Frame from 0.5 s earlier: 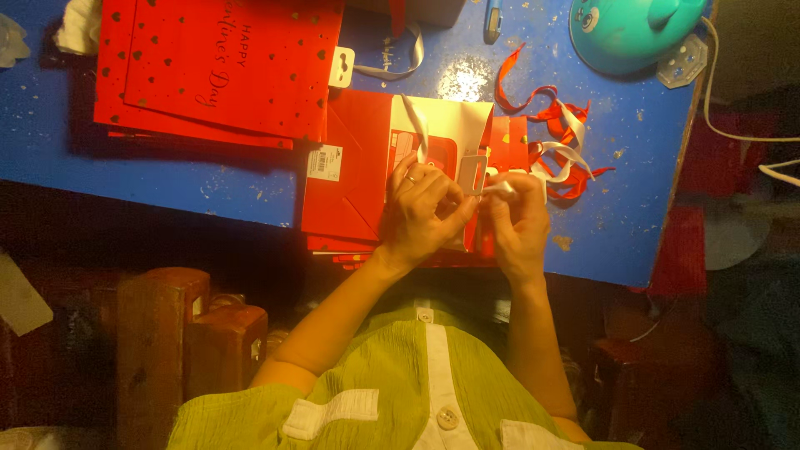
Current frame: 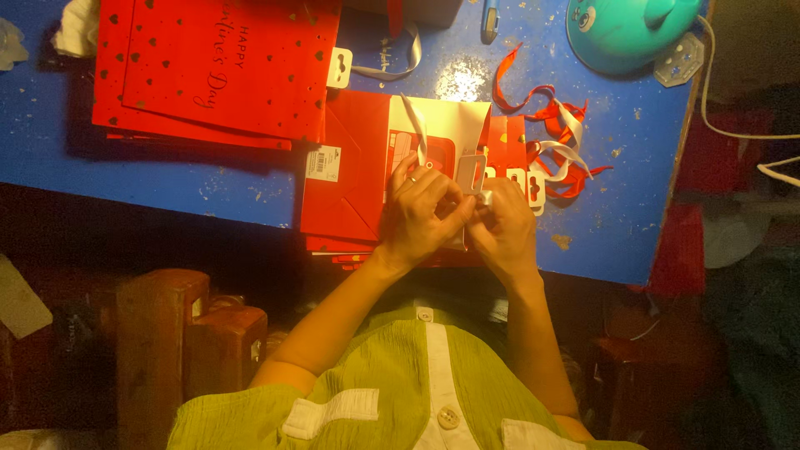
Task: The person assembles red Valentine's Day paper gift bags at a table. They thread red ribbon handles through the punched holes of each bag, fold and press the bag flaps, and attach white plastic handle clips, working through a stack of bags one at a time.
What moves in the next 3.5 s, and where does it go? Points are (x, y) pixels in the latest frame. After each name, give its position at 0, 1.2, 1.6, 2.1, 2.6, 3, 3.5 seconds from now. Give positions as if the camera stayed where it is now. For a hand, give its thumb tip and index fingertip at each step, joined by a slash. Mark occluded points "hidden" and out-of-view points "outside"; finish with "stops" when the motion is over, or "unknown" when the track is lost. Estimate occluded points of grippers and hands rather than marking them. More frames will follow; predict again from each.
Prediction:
white satin ribbon: (480, 196) (416, 155) hidden hidden hidden hidden hidden
left hand: (471, 198)/(454, 199) (471, 196)/(458, 194) (467, 207)/(453, 198) (454, 207)/(448, 197) stops

